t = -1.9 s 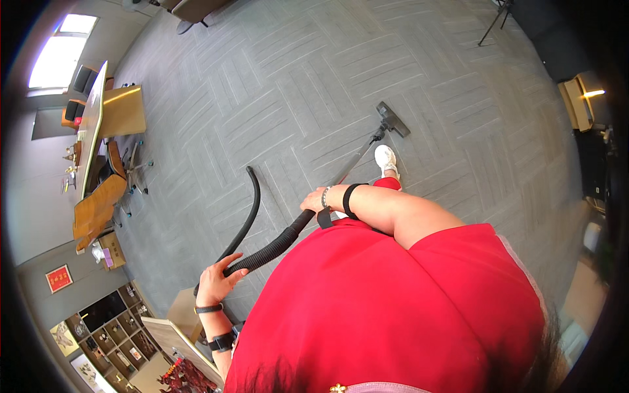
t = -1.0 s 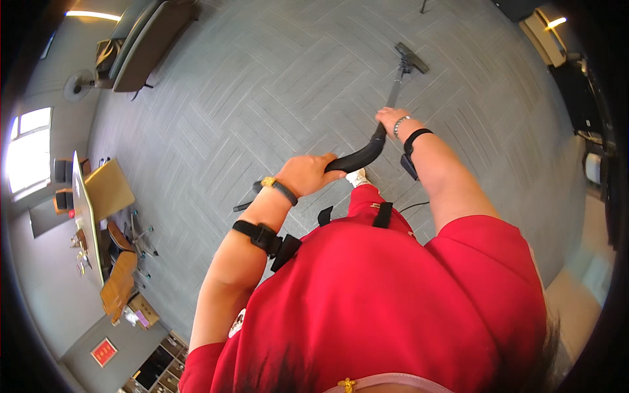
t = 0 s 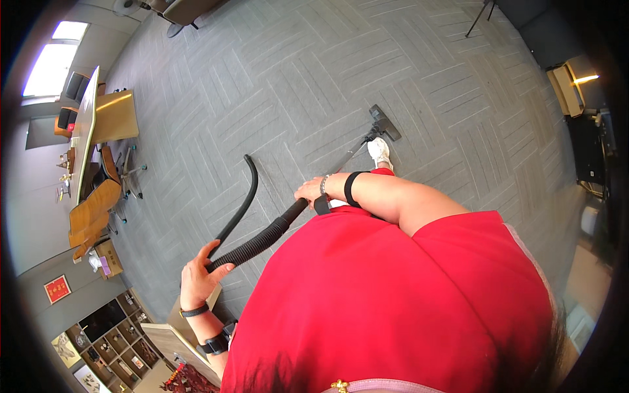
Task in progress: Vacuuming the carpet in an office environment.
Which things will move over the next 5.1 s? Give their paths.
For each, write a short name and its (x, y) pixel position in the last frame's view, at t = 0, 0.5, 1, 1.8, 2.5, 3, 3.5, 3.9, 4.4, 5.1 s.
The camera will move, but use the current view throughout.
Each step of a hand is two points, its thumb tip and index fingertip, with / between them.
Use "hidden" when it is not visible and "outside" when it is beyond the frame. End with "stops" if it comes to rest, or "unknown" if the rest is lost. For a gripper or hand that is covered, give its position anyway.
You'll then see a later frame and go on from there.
vacuum wand with black hose and floor nozzle: (296, 209) (352, 152) (433, 91) (312, 190) (376, 171) (473, 138) (437, 171) (371, 238) (361, 259) (485, 189)
left hand: (235, 266)/(218, 245) (298, 176)/(287, 163) (406, 81)/(395, 75) (260, 225)/(251, 205) (337, 194)/(329, 176) (462, 150)/(451, 139) (430, 187)/(421, 173) (339, 284)/(334, 265) (325, 307)/(319, 290) (479, 205)/(474, 190)
right hand: (313, 205)/(304, 202) (362, 155)/(356, 149) (435, 101)/(430, 95) (326, 197)/(321, 187) (383, 172)/(377, 168) (469, 143)/(462, 133) (433, 168)/(428, 159) (374, 235)/(368, 223) (367, 249)/(360, 242) (479, 183)/(473, 174)

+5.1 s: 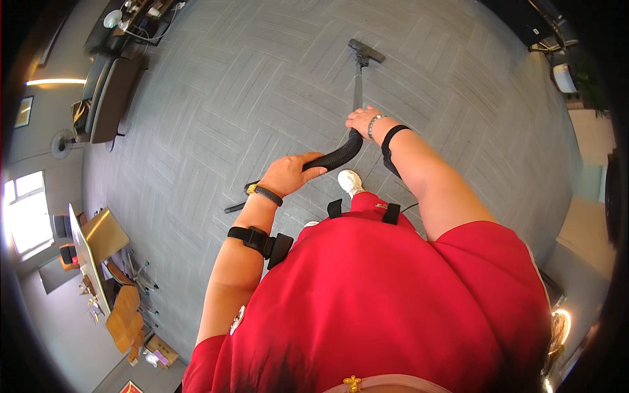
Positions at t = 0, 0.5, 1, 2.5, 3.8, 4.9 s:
vacuum wand with black hose and floor nozzle: (355, 140) (307, 202) (266, 267) (300, 223) (386, 139) (271, 259)
left hand: (323, 171)/(320, 158) (276, 243)/(272, 231) (235, 316)/(230, 305) (263, 263)/(257, 253) (346, 165)/(337, 153) (225, 309)/(215, 293)
right hand: (362, 133)/(351, 129) (322, 198)/(314, 188) (278, 256)/(278, 252) (315, 221)/(310, 209) (391, 139)/(384, 130) (287, 252)/(282, 243)

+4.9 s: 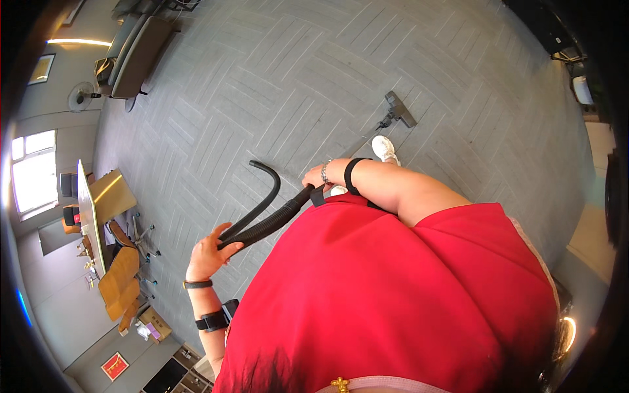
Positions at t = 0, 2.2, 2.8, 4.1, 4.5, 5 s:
vacuum wand with black hose and floor nozzle: (304, 196) (252, 69) (162, 99) (168, 203) (153, 176) (137, 115)
left hand: (241, 243)/(233, 224) (216, 78)/(207, 79) (138, 118)/(130, 119) (147, 233)/(152, 231) (141, 200)/(143, 199) (123, 130)/(125, 131)
right hand: (319, 198)/(313, 189) (278, 85)/(283, 78) (184, 107)/(189, 100) (187, 194)/(185, 197) (166, 168)/(165, 171) (150, 108)/(147, 111)

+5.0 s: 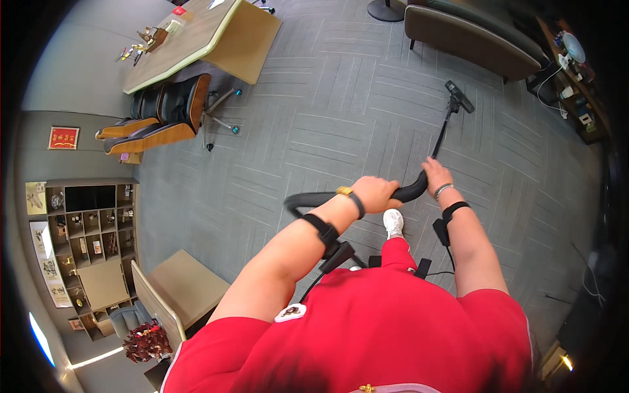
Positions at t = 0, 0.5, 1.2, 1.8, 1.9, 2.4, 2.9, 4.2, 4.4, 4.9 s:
vacuum wand with black hose and floor nozzle: (422, 182) (368, 175) (274, 200) (347, 118) (360, 101) (355, 72) (286, 79) (358, 31) (359, 28) (272, 59)
left hand: (398, 205)/(393, 191) (333, 199)/(328, 186) (225, 227)/(224, 216) (296, 128)/(290, 119) (313, 109)/(306, 101) (315, 73)/(304, 70) (244, 87)/(234, 87) (317, 23)/(312, 22) (322, 21)/(317, 18) (232, 60)/(227, 58)
right hand: (430, 180)/(423, 165) (377, 180)/(375, 166) (289, 208)/(288, 200) (358, 130)/(355, 125) (371, 114)/(370, 109) (363, 91)/(365, 85) (297, 97)/(298, 93) (370, 47)/(368, 45) (369, 45)/(370, 38) (286, 75)/(287, 70)

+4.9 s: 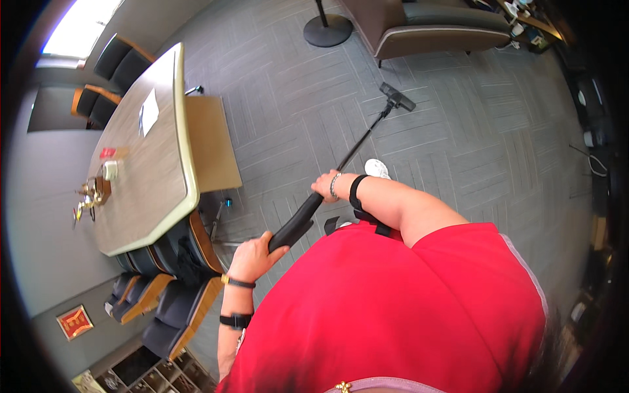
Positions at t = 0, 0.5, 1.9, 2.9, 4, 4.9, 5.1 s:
vacuum wand with black hose and floor nozzle: (313, 201) (307, 262) (381, 267) (441, 264) (489, 321) (512, 270) (522, 221)
left hand: (287, 249)/(269, 244) (275, 326)/(264, 319) (369, 335)/(355, 325) (439, 316)/(425, 312) (490, 361)/(479, 359) (515, 312)/(503, 313) (531, 263)/(518, 264)
right hand: (328, 202)/(320, 192) (327, 255)/(322, 250) (389, 253)/(381, 247) (439, 251)/(426, 246) (492, 312)/(484, 308) (508, 262)/(501, 260) (514, 214)/(507, 211)

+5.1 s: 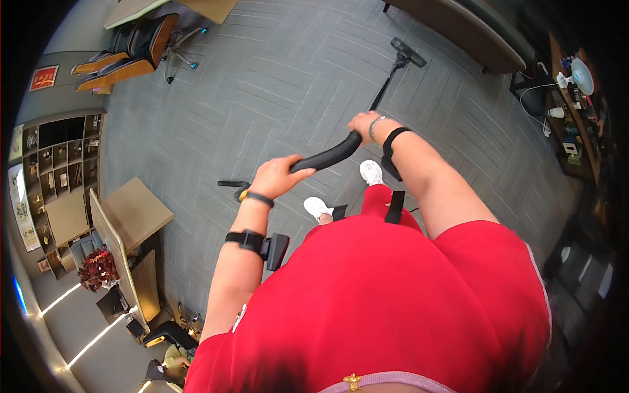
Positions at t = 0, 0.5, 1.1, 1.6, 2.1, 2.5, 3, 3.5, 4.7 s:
vacuum wand with black hose and floor nozzle: (354, 140) (398, 127) (326, 259) (335, 253) (425, 148) (453, 124) (396, 236) (359, 274) (465, 157)
left hand: (312, 173)/(300, 163) (372, 159)/(355, 148) (300, 311)/(290, 302) (304, 306)/(293, 296) (409, 186)/(391, 175) (447, 155)/(428, 142) (377, 287)/(363, 275) (328, 329)/(314, 316) (461, 185)/(443, 177)
right hand: (363, 145)/(356, 134) (403, 127)/(393, 118) (341, 252)/(331, 244) (346, 246)/(338, 238) (425, 141)/(416, 136) (452, 121)/(439, 112) (401, 228)/(392, 218) (366, 265)/(357, 258) (462, 153)/(452, 143)

